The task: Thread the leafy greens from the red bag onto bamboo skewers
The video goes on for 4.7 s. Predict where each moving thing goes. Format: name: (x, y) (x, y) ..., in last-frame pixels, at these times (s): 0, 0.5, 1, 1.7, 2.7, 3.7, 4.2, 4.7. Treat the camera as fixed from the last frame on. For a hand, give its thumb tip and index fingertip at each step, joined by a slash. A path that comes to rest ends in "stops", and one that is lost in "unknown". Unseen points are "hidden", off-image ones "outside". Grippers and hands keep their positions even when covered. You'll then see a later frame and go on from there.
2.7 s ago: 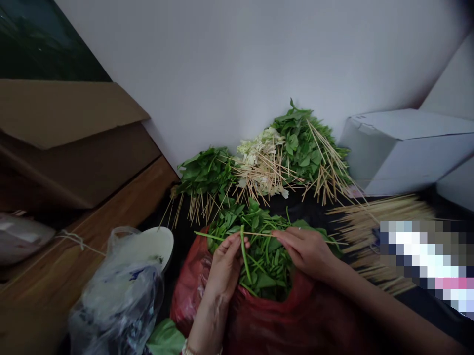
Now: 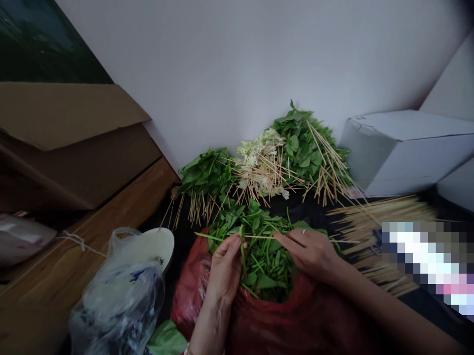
bamboo skewer: (281, 238) (286, 244) (307, 222) (299, 226) (289, 234) (287, 238) stops
thick green stem: (243, 253) (257, 250) (295, 243) (283, 241) (274, 245) (272, 248) stops
left hand: (243, 240)/(238, 233) (259, 244)/(257, 247) (239, 238)/(237, 234) (250, 250)/(253, 250) (249, 242)/(244, 240) (250, 239)/(247, 232) (250, 239)/(246, 233) (251, 239)/(248, 238)
right hand: (288, 243)/(274, 236) (284, 247)/(272, 241) (301, 224)/(293, 222) (294, 228)/(288, 227) (289, 235)/(279, 232) (288, 240)/(276, 235) stops

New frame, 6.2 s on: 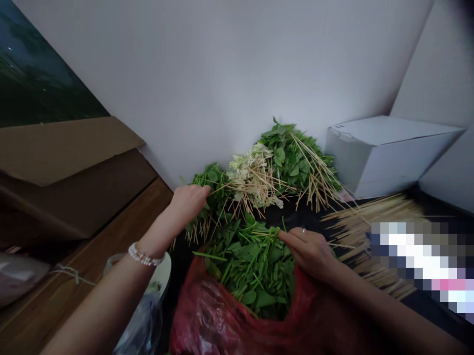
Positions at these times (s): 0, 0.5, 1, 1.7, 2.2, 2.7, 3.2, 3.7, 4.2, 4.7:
bamboo skewer: (290, 239) (291, 236) (299, 230) (310, 215) (299, 222) (283, 247) (281, 253) (281, 251) (282, 254) (290, 239)
thick green stem: (270, 248) (270, 244) (277, 236) (294, 222) (288, 233) (270, 257) (269, 263) (269, 262) (268, 264) (274, 249)
leafy green stem: (264, 248) (264, 245) (271, 235) (290, 221) (284, 233) (264, 259) (263, 265) (263, 263) (262, 266) (270, 250)
short green stem: hidden hidden hidden hidden (246, 254) (241, 261) (241, 258) (242, 258) (244, 262) (266, 251)
skewer of leafy greens: (211, 197) (212, 187) (210, 187) hidden hidden hidden hidden hidden hidden hidden
left hand: (203, 197)/(204, 198) (211, 179)/(214, 179) (213, 189)/(218, 182) (270, 252)/(270, 253) (250, 245)/(253, 242) (243, 252)/(242, 244) (240, 251)/(239, 245) (242, 253)/(241, 251) (246, 254)/(246, 251) (254, 249)/(255, 247)
right hand: (288, 239)/(278, 236) (290, 238)/(278, 235) (292, 228)/(284, 226) (303, 216)/(298, 218) (295, 228)/(288, 229) (281, 250)/(273, 250) (283, 254)/(272, 254) (283, 252)/(271, 250) (282, 256)/(270, 252) (288, 243)/(279, 241)

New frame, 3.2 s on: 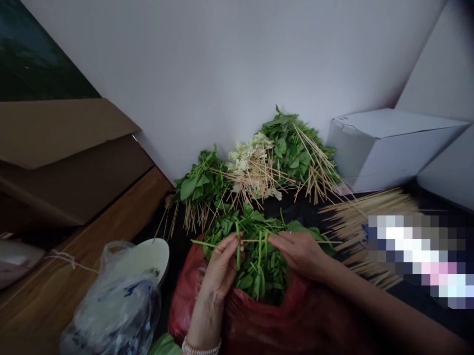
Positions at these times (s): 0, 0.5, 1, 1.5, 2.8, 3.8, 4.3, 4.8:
bamboo skewer: (278, 242) (279, 240) (279, 242) (288, 228) (302, 215) (288, 233) (281, 239) (281, 239)
thick green stem: (266, 251) (266, 250) (266, 252) (272, 238) hidden hidden hidden hidden
leafy green stem: (260, 253) (260, 251) (259, 254) (268, 239) hidden hidden hidden hidden
short green stem: (238, 247) (239, 246) (242, 250) (264, 240) (279, 221) (263, 245) (259, 248) (259, 248)
green stem with broad leaf: hidden hidden hidden hidden (240, 229) (239, 244) (242, 253) (240, 256)
left hand: (237, 240)/(237, 234) (240, 242)/(239, 239) (244, 243)/(243, 239) (252, 237)/(253, 235) (240, 236)/(233, 230) (238, 238)/(238, 230) (242, 237)/(242, 232) (242, 238)/(242, 235)
right hand: (281, 243)/(269, 242) (281, 241)/(269, 239) (280, 244)/(267, 241) (286, 232)/(277, 230) (296, 217)/(290, 221) (284, 236)/(276, 236) (279, 242)/(271, 244) (279, 243)/(270, 244)

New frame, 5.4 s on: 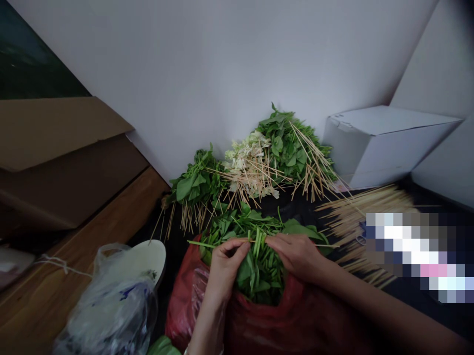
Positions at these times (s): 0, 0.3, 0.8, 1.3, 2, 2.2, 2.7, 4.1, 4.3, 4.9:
bamboo skewer: (278, 243) (295, 223) (304, 212) (297, 218) (280, 236) (280, 237) (279, 237) (298, 215) (298, 215) (304, 210)
green stem with broad leaf: (250, 263) (261, 246) (281, 243) (271, 245) (250, 260) (249, 257) (249, 254) (263, 258) (264, 258) (267, 251)
slender green stem: hidden hidden hidden (241, 225) (229, 240) (235, 235) (240, 238) hidden hidden hidden
left hand: (252, 244)/(250, 243) (238, 236)/(240, 233) (255, 249)/(260, 248) (235, 237)/(234, 234) (227, 233)/(224, 228) (236, 235)/(237, 228) (241, 237)/(245, 235) (236, 251)/(241, 248) (236, 253)/(242, 250) (240, 248)/(246, 237)
right hand: (273, 246)/(266, 247) (290, 226)/(283, 231) (299, 214)/(293, 219) (293, 220)/(288, 225) (280, 239)/(271, 239) (279, 239)/(270, 239) (278, 239)/(269, 238) (296, 220)/(292, 226) (296, 219)/(293, 226) (299, 215)/(294, 220)

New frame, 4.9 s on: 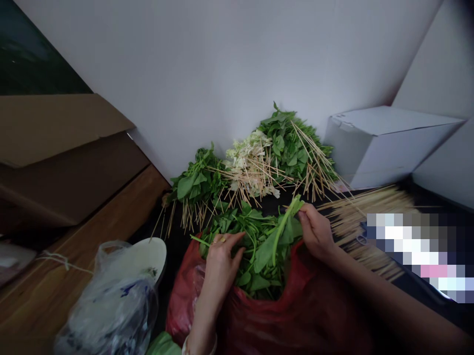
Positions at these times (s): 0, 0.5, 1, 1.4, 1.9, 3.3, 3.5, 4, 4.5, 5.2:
bamboo skewer: (305, 209) (308, 205) (293, 222) (282, 236) (281, 238) (313, 203) (312, 205) (310, 205) (308, 206) (296, 217)
green stem with broad leaf: (268, 249) (274, 246) (256, 272) (253, 258) (252, 259) hidden hidden hidden hidden hidden
leafy green stem: hidden (225, 238) (232, 245) (236, 247) (240, 250) hidden hidden hidden hidden hidden
left hand: (241, 247)/(247, 235) (244, 240)/(252, 234) (235, 237)/(236, 227) (241, 238)/(240, 230) (244, 239)/(240, 232) (238, 235)/(247, 231) (236, 229)/(243, 224) (253, 222)/(262, 221) (250, 221)/(254, 220) (247, 231)/(246, 227)
right hand: (300, 214)/(295, 219) (302, 209)/(298, 217) (288, 225)/(286, 234) (279, 239)/(272, 243) (279, 242)/(271, 244) (310, 212)/(299, 209) (308, 214)/(295, 209) (306, 218)/(297, 215) (306, 214)/(296, 215) (293, 222)/(285, 225)

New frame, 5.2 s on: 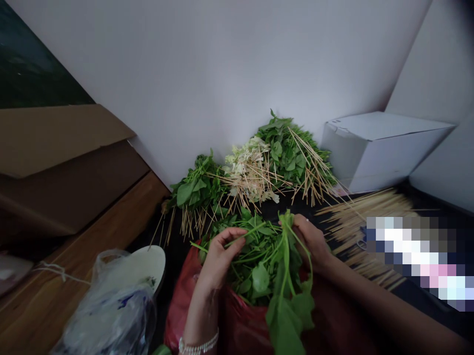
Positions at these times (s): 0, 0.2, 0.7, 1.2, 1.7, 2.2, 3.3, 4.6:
bamboo skewer: (295, 223) (287, 230) (286, 232) (283, 233) (281, 234) (282, 234) (281, 238) (322, 200)
leafy green stem: (244, 235) (241, 242) (235, 234) (245, 240) (244, 241) (245, 241) (253, 247) hidden
left hand: (246, 238)/(245, 234) (252, 245)/(251, 239) (235, 230)/(233, 219) (249, 238)/(250, 229) (245, 236)/(248, 231) (244, 237)/(247, 232) (252, 240)/(256, 239) (243, 258)/(251, 256)
right hand: (292, 228)/(285, 231) (285, 231)/(281, 237) (284, 236)/(277, 240) (282, 237)/(274, 236) (282, 238)/(273, 237) (281, 238)/(273, 237) (280, 242)/(271, 241) (316, 206)/(303, 205)

